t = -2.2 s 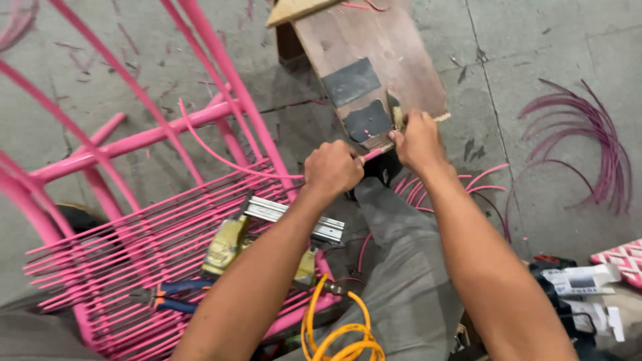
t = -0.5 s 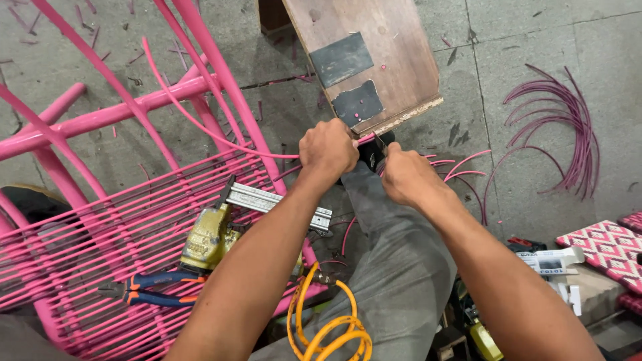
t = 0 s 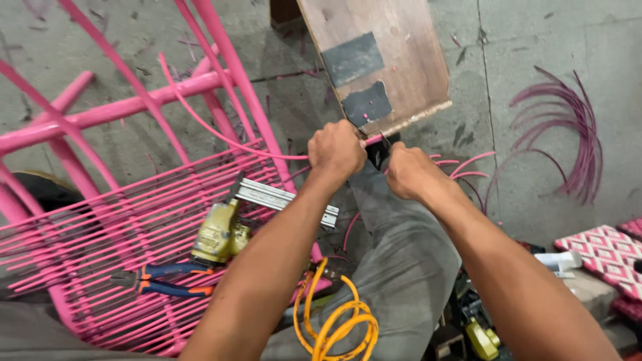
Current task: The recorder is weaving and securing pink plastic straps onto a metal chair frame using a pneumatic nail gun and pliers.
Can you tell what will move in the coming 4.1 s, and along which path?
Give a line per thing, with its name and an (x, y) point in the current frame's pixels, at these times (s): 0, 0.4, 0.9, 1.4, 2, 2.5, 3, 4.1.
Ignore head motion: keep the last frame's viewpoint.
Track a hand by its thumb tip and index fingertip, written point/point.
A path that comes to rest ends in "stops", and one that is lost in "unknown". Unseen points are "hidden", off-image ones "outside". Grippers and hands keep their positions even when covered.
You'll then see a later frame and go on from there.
pink plastic strap: (216, 133) (186, 152) (93, 278) (77, 288) (71, 178) (85, 156) (80, 161) (100, 166)
wooden-handled knife: (388, 146) (413, 132) (407, 114) stops
pink metal chair frame: (150, 186) (150, 186) (150, 186) (150, 186) (150, 186) (146, 199) (146, 200) (127, 207)
left hand: (362, 145)/(355, 139) (349, 157)/(343, 151) (265, 204)/(266, 202) (244, 227)/(246, 218) (224, 150)/(222, 145) (237, 153)/(233, 147) (236, 153)/(229, 147) (228, 155)/(228, 148)
right hand: (396, 169)/(401, 158) (413, 148)/(420, 132) (305, 183)/(302, 169) (269, 203)/(269, 195) (281, 163)/(277, 157) (252, 138)/(264, 136) (261, 153)/(272, 147) (234, 271)/(228, 214)

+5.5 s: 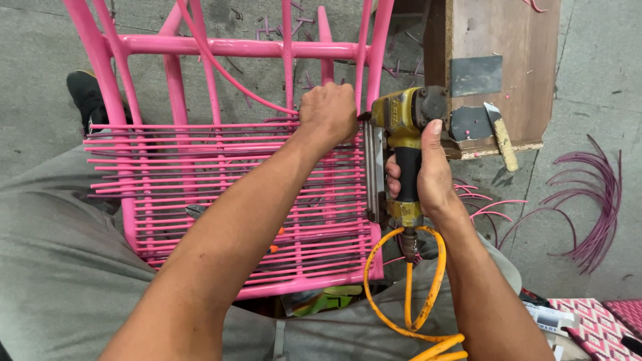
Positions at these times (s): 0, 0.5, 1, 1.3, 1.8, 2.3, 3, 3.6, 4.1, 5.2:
pink plastic strap: (231, 80) (226, 79) (228, 79) (222, 83) (215, 82) (214, 78) (222, 81) (223, 83) (229, 83) (213, 80)
yellow pneumatic nail gun with hose: (403, 145) (406, 141) (407, 137) (426, 167) (391, 195) (336, 217) (407, 138) (403, 139) (403, 139) (415, 160)
right hand: (442, 125)/(399, 172) (446, 123)/(397, 163) (449, 121)/(402, 170) (476, 157)/(416, 193) (380, 214)/(387, 188) (325, 253)/(343, 195) (393, 152)/(396, 166) (389, 154)/(390, 168) (390, 154)/(391, 171) (406, 165)/(408, 181)

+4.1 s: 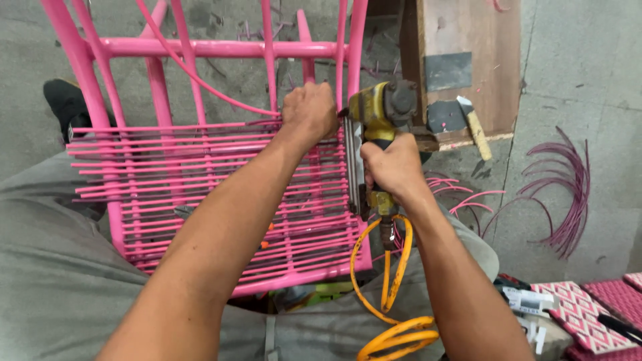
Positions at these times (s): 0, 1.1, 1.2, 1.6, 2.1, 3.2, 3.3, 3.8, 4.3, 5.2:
pink plastic strap: (206, 85) (189, 83) (185, 78) (173, 86) (181, 77) (195, 83) (195, 85) (204, 88) (193, 78) (167, 89)
yellow pneumatic nail gun with hose: (377, 135) (393, 156) (403, 163) (335, 215) (348, 209) (384, 131) (383, 130) (384, 125) (424, 182) (332, 228)
left hand: (325, 113)/(323, 102) (322, 114)/(319, 106) (332, 114)/(323, 108) (336, 114)/(330, 109) (333, 116)/(327, 111) (330, 115)/(348, 106) (330, 114)/(348, 106) (327, 109)/(329, 85) (320, 114)/(322, 108) (287, 112)/(278, 109)
right hand: (365, 150)/(367, 166) (381, 159)/(383, 174) (386, 182)/(386, 183) (344, 251)/(339, 202) (351, 236)/(359, 199) (370, 145)/(371, 154) (370, 145)/(368, 151) (367, 139)/(371, 154) (410, 201)/(411, 202) (330, 260)/(338, 210)

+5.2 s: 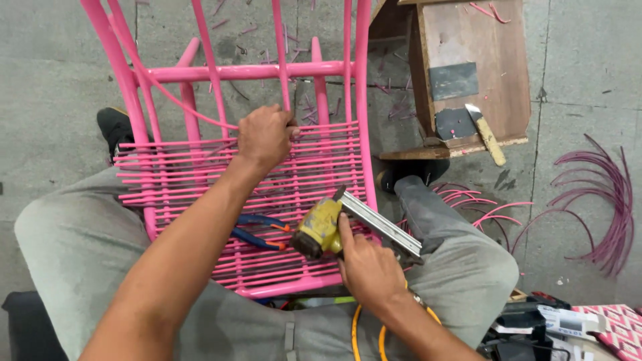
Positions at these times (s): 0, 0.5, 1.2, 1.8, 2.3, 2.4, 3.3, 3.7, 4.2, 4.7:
pink plastic strap: (201, 117) (201, 113) (219, 114) (205, 124) (208, 119) (213, 118) (229, 121) (231, 121) (231, 122) (228, 117)
yellow pneumatic nail gun with hose: (341, 231) (341, 233) (348, 234) (348, 234) (348, 227) (346, 225) (323, 156) (321, 158) (318, 157) (319, 152)
pink metal chair frame: (251, 145) (251, 145) (259, 147) (263, 147) (266, 148) (269, 146) (262, 151) (262, 150) (262, 150) (259, 141)
right hand: (340, 260)/(346, 214) (337, 268)/(345, 218) (354, 155)/(358, 125) (366, 149)/(369, 125) (338, 240)/(345, 203) (331, 252)/(349, 192) (345, 137)/(316, 167) (338, 137)/(311, 162) (331, 137)/(310, 158) (335, 135)/(317, 165)

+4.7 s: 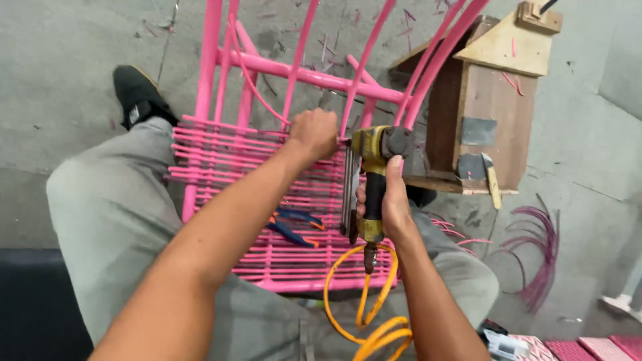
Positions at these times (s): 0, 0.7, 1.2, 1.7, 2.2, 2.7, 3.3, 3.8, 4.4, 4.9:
pink plastic strap: (271, 110) (225, 102) (230, 102) stops
yellow pneumatic nail gun with hose: (373, 170) (353, 222) (333, 236) (312, 163) (309, 161) (309, 160) (310, 156) stops
pink metal chair frame: (299, 142) (306, 147) (297, 150) (281, 146) (279, 144) (279, 144) (279, 144) (279, 144) (279, 144) (286, 139)
left hand: (328, 138)/(328, 133) (282, 131)/(278, 124) (277, 128)/(280, 120) (279, 123)/(284, 117) (281, 122)/(284, 117) (281, 119)/(284, 115) (280, 122)/(285, 115) (281, 122)/(284, 115) (283, 118)/(286, 112) (282, 115)/(284, 113)
right hand: (401, 160)/(365, 182) (343, 238)/(345, 243) (322, 260)/(320, 256) (295, 173)/(298, 168) (295, 171)/(298, 178) (293, 171)/(294, 177) (293, 168)/(295, 171) (296, 168)/(299, 171) (293, 166)/(295, 168) (292, 166)/(293, 158)

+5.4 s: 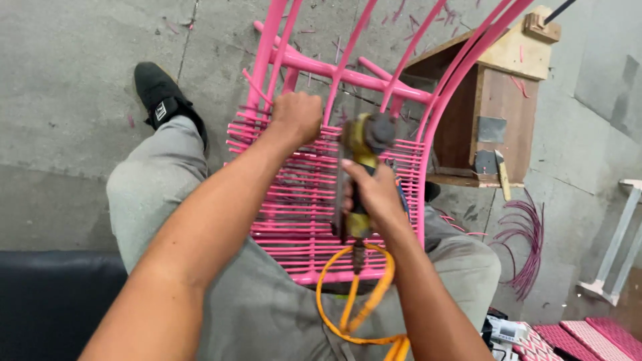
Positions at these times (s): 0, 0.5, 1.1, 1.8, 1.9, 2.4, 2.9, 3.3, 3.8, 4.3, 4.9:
pink plastic strap: (266, 98) (271, 96) (201, 85) (189, 108) (185, 101) (181, 104) (191, 97) (193, 96) (197, 93) (202, 99) (276, 126)
yellow pneumatic nail gun with hose: (361, 162) (377, 186) (376, 183) (372, 178) (370, 174) (331, 155) (294, 137) (292, 138) (292, 134) (289, 135) (335, 242)
pink metal chair frame: (336, 138) (342, 142) (350, 138) (354, 136) (353, 133) (336, 133) (316, 133) (315, 132) (315, 132) (331, 132) (339, 149)
left hand: (310, 114)/(310, 114) (317, 129)/(308, 122) (262, 105)/(256, 97) (248, 107)/(251, 98) (248, 110)/(249, 98) (244, 108)/(245, 97) (248, 110)/(247, 94) (249, 110)/(249, 95) (252, 114)/(251, 94) (263, 96)/(259, 92) (176, 111)/(156, 98)
right hand: (342, 166)/(347, 170) (356, 187)/(363, 186) (356, 181)/(361, 179) (352, 178)/(358, 177) (351, 179)/(356, 178) (313, 163)/(317, 163) (281, 151)/(281, 148) (279, 152)/(281, 150) (278, 150)/(281, 148) (277, 145)/(278, 155) (331, 275)/(330, 221)

